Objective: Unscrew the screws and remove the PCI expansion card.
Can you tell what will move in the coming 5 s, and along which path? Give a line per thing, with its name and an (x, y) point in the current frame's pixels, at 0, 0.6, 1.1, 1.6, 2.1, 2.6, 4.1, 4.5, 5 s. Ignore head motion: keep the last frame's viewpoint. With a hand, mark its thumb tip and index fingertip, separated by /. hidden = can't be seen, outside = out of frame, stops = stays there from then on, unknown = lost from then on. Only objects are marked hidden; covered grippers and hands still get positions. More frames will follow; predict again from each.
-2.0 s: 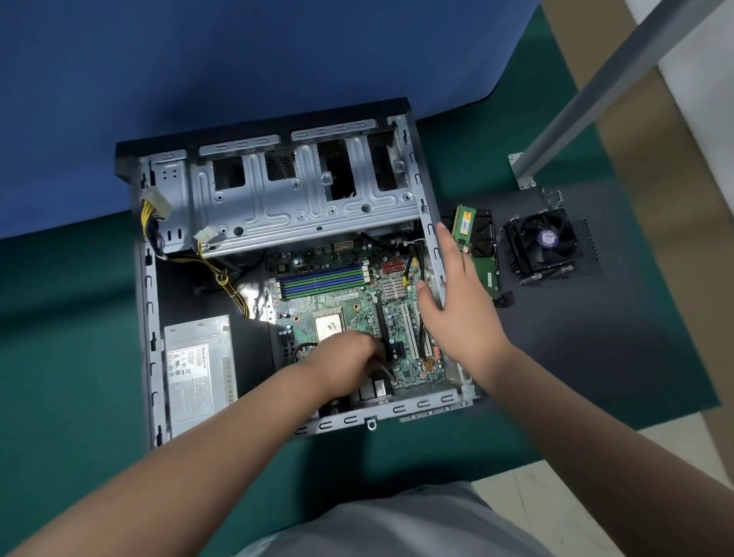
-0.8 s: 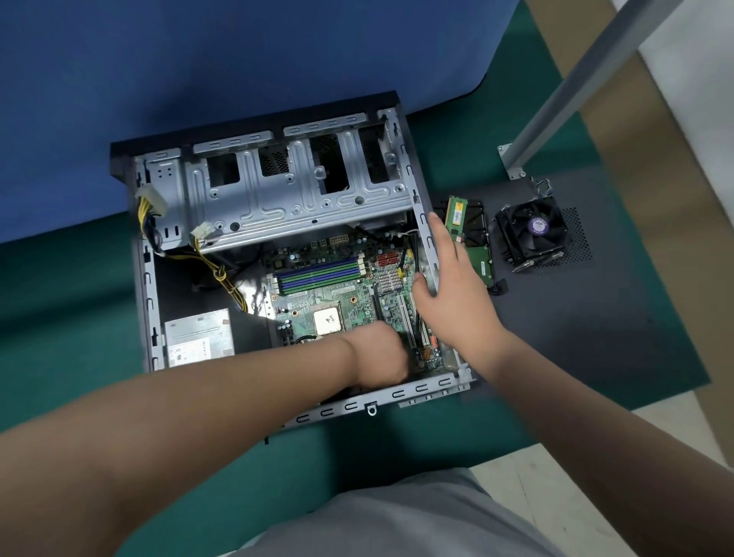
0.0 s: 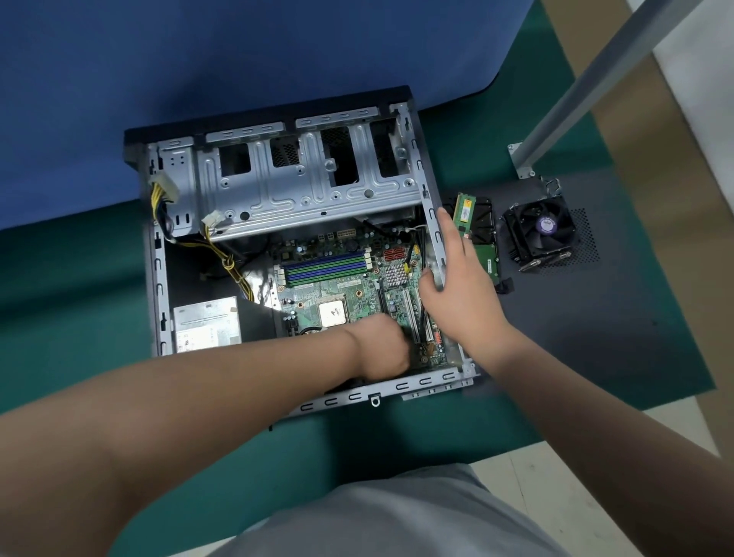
left hand: (391, 355)/(382, 351) (399, 352)/(408, 347) (405, 351)/(413, 346) (399, 350)/(412, 345) (399, 352)/(407, 351) (397, 348)/(403, 347) (328, 312)/(327, 321) stops
right hand: (426, 270)/(441, 205) (427, 270)/(442, 205) (425, 270)/(442, 206) (425, 270)/(441, 206) (427, 271)/(442, 205) (426, 270)/(441, 205) (393, 344)/(391, 351) (391, 346)/(391, 354) (394, 336)/(394, 346)

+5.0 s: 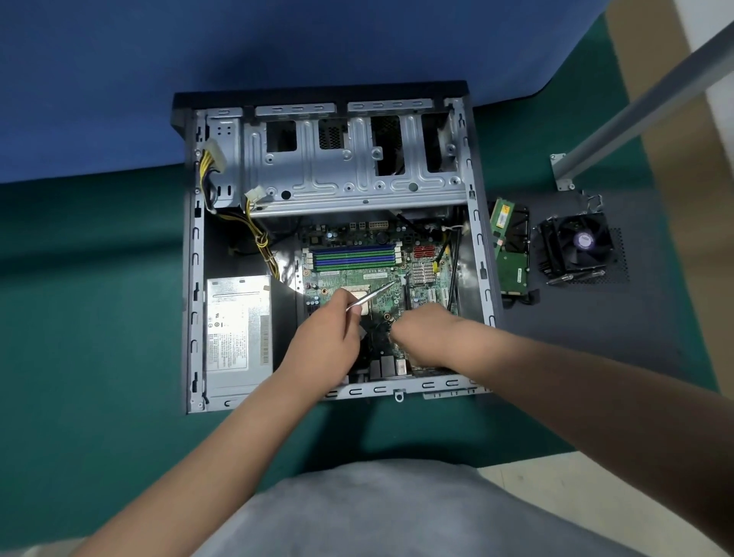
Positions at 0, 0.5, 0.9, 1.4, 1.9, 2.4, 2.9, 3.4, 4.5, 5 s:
metal-shaft screwdriver: (366, 297) (401, 314) (405, 321) (403, 334) (428, 343) (432, 345) (441, 349) (442, 351) hidden hidden
left hand: (360, 304)/(357, 312) (395, 317)/(390, 322) (398, 321)/(393, 328) (398, 333)/(402, 333) (423, 340)/(436, 344) (423, 340)/(437, 343) (423, 343)/(444, 338) (419, 343)/(440, 340) (425, 350)/(422, 357) (436, 343)/(455, 334)
right hand: (417, 334)/(416, 344) (482, 278)/(487, 272) (519, 337)/(502, 338) (504, 290)/(497, 280) (458, 254)/(496, 209) stops

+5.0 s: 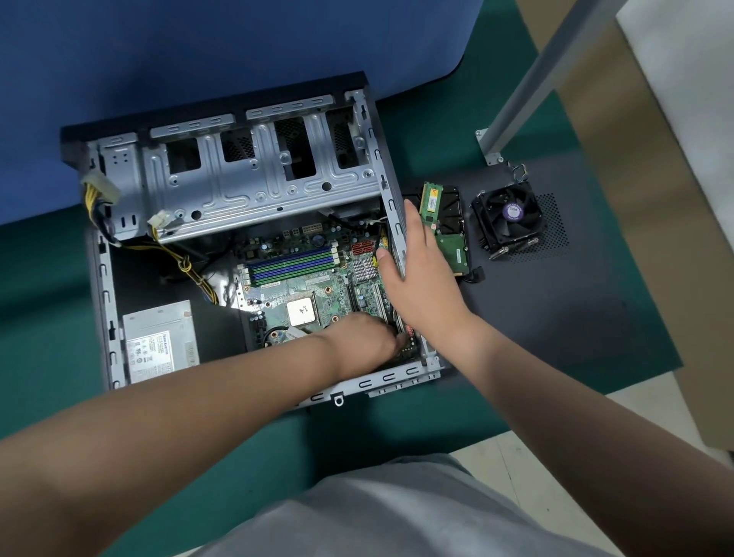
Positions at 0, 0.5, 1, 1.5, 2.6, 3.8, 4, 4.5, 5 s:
left hand: (383, 338)/(402, 324) (391, 346)/(389, 346) (390, 335)/(380, 334) (375, 336)/(386, 327) (382, 326)/(387, 326) (391, 330)/(412, 319) (387, 333)/(393, 330) (386, 333)/(403, 324) (389, 328)/(407, 319)

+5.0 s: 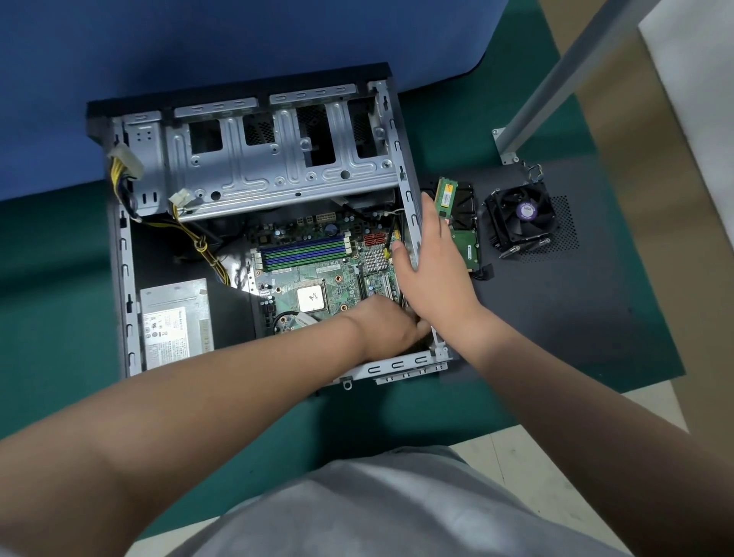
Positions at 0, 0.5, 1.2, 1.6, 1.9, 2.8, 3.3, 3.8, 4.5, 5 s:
metal-shaft screwdriver: hidden hidden (372, 301) (299, 270) (299, 279) (305, 281) stops
left hand: (398, 318)/(416, 311) (390, 320)/(396, 321) (364, 292)/(350, 304) (294, 286)/(291, 294) (294, 305)/(288, 303) (300, 303)/(296, 302) stops
right hand: (396, 238)/(426, 188) (397, 239)/(425, 188) (398, 239)/(427, 191) (369, 311)/(353, 303) (392, 316)/(385, 324) (393, 327)/(390, 335) (395, 327)/(396, 335) (395, 327)/(396, 335) (390, 271)/(386, 271) (460, 329)/(456, 330)

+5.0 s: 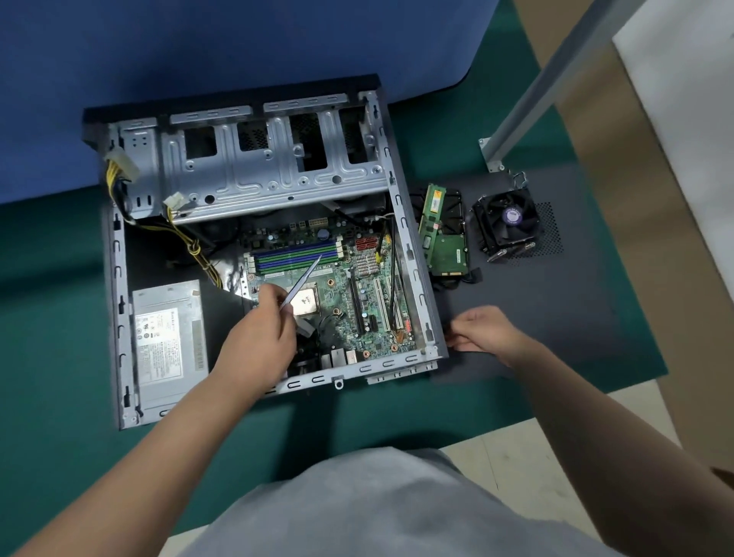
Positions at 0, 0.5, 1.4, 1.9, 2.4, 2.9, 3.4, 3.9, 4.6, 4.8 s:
metal-shaft screwdriver: (297, 286) (303, 293) (330, 271) (337, 262) (338, 264) hidden hidden hidden hidden hidden
left hand: (291, 305)/(288, 306) (297, 307)/(294, 309) (327, 281)/(325, 267) (325, 283)/(333, 253) (323, 286)/(331, 259) (321, 275)/(336, 260) (324, 250)/(339, 244) (336, 249)/(350, 251) (332, 259)/(345, 231) (328, 249)/(348, 236)
right hand: (450, 331)/(447, 332) (458, 300)/(453, 305) (421, 216)/(410, 200) stops

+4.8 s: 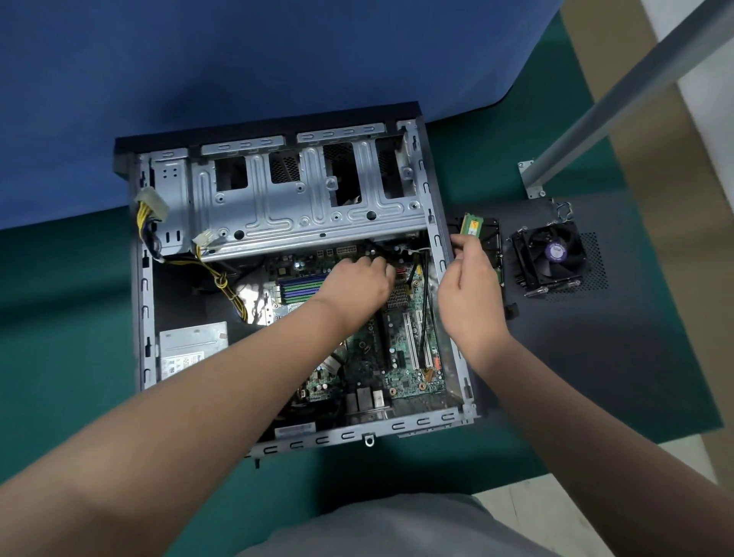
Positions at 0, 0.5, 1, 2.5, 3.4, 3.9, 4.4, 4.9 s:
metal-shaft screwdriver: hidden hidden hidden hidden hidden (354, 296) (295, 285) (292, 282)
left hand: (358, 284)/(379, 269) (368, 280)/(377, 263) (362, 271)/(369, 275) (360, 279)/(376, 270) (367, 276)/(372, 279) (340, 282)/(329, 287) (278, 295)/(270, 300) (277, 293)/(267, 302)
right hand: (458, 257)/(449, 237) (459, 258)/(450, 238) (458, 259)/(451, 238) (458, 259)/(449, 239) (458, 260)/(451, 240) (458, 260)/(452, 235) (380, 302)/(379, 295) (380, 291)/(378, 299)

